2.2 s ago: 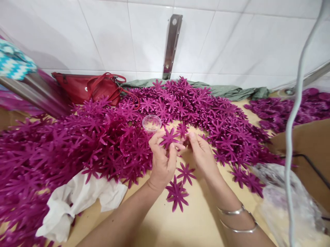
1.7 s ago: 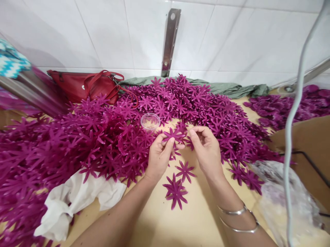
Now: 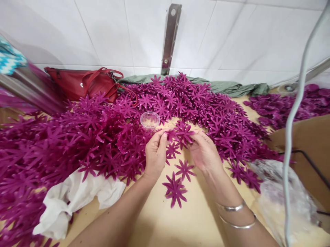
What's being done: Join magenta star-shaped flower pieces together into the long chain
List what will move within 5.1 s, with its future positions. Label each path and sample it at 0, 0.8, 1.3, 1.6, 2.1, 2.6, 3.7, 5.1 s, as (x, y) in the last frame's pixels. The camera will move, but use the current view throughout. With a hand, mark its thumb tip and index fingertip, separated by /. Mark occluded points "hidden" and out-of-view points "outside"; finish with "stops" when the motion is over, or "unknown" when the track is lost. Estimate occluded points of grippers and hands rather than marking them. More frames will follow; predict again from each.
magenta star-shaped flower piece: (170, 135) (167, 134) (167, 150) (172, 143) (174, 138) (166, 132) hidden hidden
magenta star-shaped flower piece: hidden hidden hidden (181, 138) (178, 137) (190, 128) hidden hidden
stack of magenta flower pieces: (175, 189) (175, 189) (175, 189) (175, 189) (175, 189) (175, 189) (175, 189) (157, 167)
left hand: (167, 134)/(170, 129) (169, 133)/(166, 135) (174, 145)/(171, 132) (177, 141)/(178, 135) (175, 137)/(174, 136) (162, 133)/(156, 124) (145, 155)/(146, 156) (157, 177)/(153, 155)
right hand: (190, 131)/(191, 134) (189, 130)/(189, 127) (182, 135)/(190, 131) (183, 133)/(187, 134) (179, 136)/(177, 135) (207, 122)/(188, 126) (153, 161)/(167, 161) (146, 168)/(150, 165)

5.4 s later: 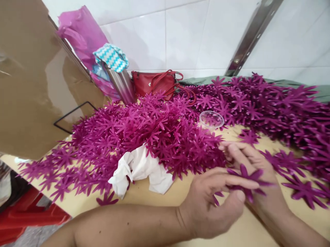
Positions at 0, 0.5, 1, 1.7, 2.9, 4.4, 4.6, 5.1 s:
stack of magenta flower pieces: (249, 183) (215, 154) (209, 149) (212, 153) (211, 160) stops
left hand: (247, 195)/(261, 185) (215, 154)/(219, 150) (219, 155)/(205, 139) (223, 157)/(210, 147) (222, 155)/(214, 156) (224, 156)/(216, 157) (222, 154)/(217, 157) (224, 155)/(219, 156)
right hand: (230, 146)/(226, 144) (232, 145)/(228, 141) (219, 153)/(216, 150) (222, 153)/(220, 155) (222, 152)/(216, 155) (222, 155)/(220, 157) (221, 157)/(217, 155) (223, 157)/(219, 161)

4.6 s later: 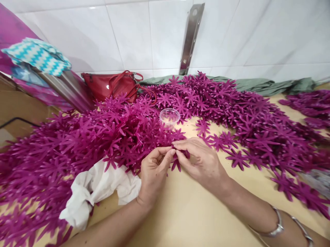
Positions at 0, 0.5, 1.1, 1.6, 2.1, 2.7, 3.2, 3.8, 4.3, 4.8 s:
stack of magenta flower pieces: (175, 156) (176, 154) (177, 154) (169, 148) (163, 144) (167, 146) (164, 147) (167, 150) (165, 154) (175, 149)
magenta star-shaped flower piece: hidden hidden hidden (179, 144) (200, 131) hidden hidden hidden hidden hidden
magenta star-shaped flower piece: hidden hidden hidden hidden hidden (185, 140) (187, 150) hidden hidden hidden
magenta star-shaped flower piece: hidden hidden hidden hidden hidden hidden hidden (192, 141) (197, 133) hidden
left hand: (177, 148)/(175, 151) (178, 149)/(177, 150) (180, 149)/(175, 151) (169, 146)/(167, 149) (156, 143)/(155, 145) (170, 146)/(174, 140) (168, 144)/(166, 150) (173, 146)/(170, 147) (176, 154)/(170, 145) (175, 151)/(179, 157)
right hand: (177, 150)/(174, 150) (179, 150)/(176, 155) (178, 150)/(177, 154) (184, 143)/(188, 145) (208, 121)/(198, 123) (185, 135)/(185, 139) (182, 137)/(190, 146) (188, 131)/(194, 142) (192, 128)/(191, 132) (187, 144)/(182, 147)

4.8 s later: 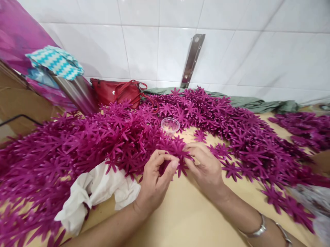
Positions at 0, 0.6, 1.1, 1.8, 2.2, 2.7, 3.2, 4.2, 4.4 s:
stack of magenta flower pieces: (174, 156) (170, 155) (165, 153) (161, 153) (171, 157) (173, 158) (173, 159) (166, 150) (167, 154)
magenta star-shaped flower piece: hidden hidden hidden hidden hidden hidden hidden (185, 147) (197, 156)
left hand: (175, 158)/(178, 164) (166, 152)/(167, 162) (162, 149)/(164, 158) (161, 147)/(167, 153) (171, 155)/(170, 158) (178, 160)/(178, 157) (174, 158)/(175, 160) (164, 153)/(164, 142) (172, 159)/(172, 145)
right hand: (186, 153)/(181, 155) (183, 155)/(172, 153) (187, 141)/(188, 148) (183, 149)/(184, 137) (174, 157)/(174, 149) (180, 149)/(187, 150) (180, 149)/(186, 155) (186, 142)/(189, 144) (196, 143)/(192, 139)

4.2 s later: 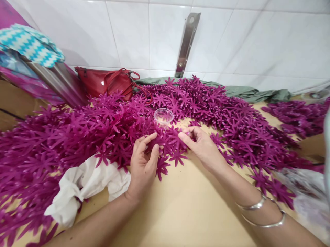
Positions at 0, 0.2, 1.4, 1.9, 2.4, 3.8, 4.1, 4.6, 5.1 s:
stack of magenta flower pieces: (159, 141) (160, 145) (170, 147) (162, 146) (152, 142) (152, 140) (152, 139) (153, 138) (154, 141)
magenta star-shaped flower piece: (178, 138) (190, 146) hidden hidden hidden hidden hidden hidden hidden
magenta star-shaped flower piece: hidden hidden (175, 146) (191, 138) hidden hidden hidden hidden hidden
left hand: (157, 144)/(157, 134) (165, 150)/(164, 136) (170, 151)/(171, 147) (162, 146)/(162, 148) (152, 145)/(151, 129) (154, 143)/(146, 127) (155, 142)/(146, 127) (155, 141)/(146, 128) (158, 142)/(150, 129)
right hand: (179, 132)/(183, 135) (189, 133)/(185, 129) (172, 140)/(180, 153) (196, 119)/(191, 136) (183, 130)/(186, 134) (181, 132)/(184, 139) (182, 131)/(194, 146) (183, 130)/(180, 127) (180, 134)/(178, 130)

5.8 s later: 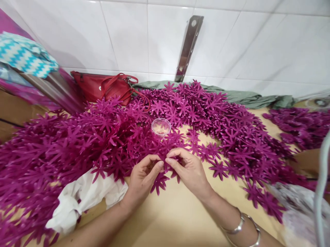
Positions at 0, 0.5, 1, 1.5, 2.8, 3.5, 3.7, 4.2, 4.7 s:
stack of magenta flower pieces: (164, 163) (165, 164) (153, 163) (150, 157) (162, 160) (165, 162) (163, 164) (165, 161) (155, 158)
magenta star-shaped flower piece: hidden hidden hidden hidden hidden hidden hidden (168, 161) (185, 144)
left hand: (164, 162)/(163, 163) (166, 163)/(163, 167) (159, 159)/(157, 165) (155, 156)/(154, 161) (162, 160)/(165, 162) (168, 165)/(164, 165) (169, 165)/(163, 165) (169, 165)/(162, 165) (162, 160)/(153, 163)
right hand: (167, 157)/(168, 159) (172, 154)/(170, 157) (171, 143)/(170, 133) (148, 138)/(153, 134) (167, 159)/(163, 157) (169, 159)/(166, 161) (166, 161)/(164, 160) (169, 158)/(169, 162) (190, 141)/(188, 143)

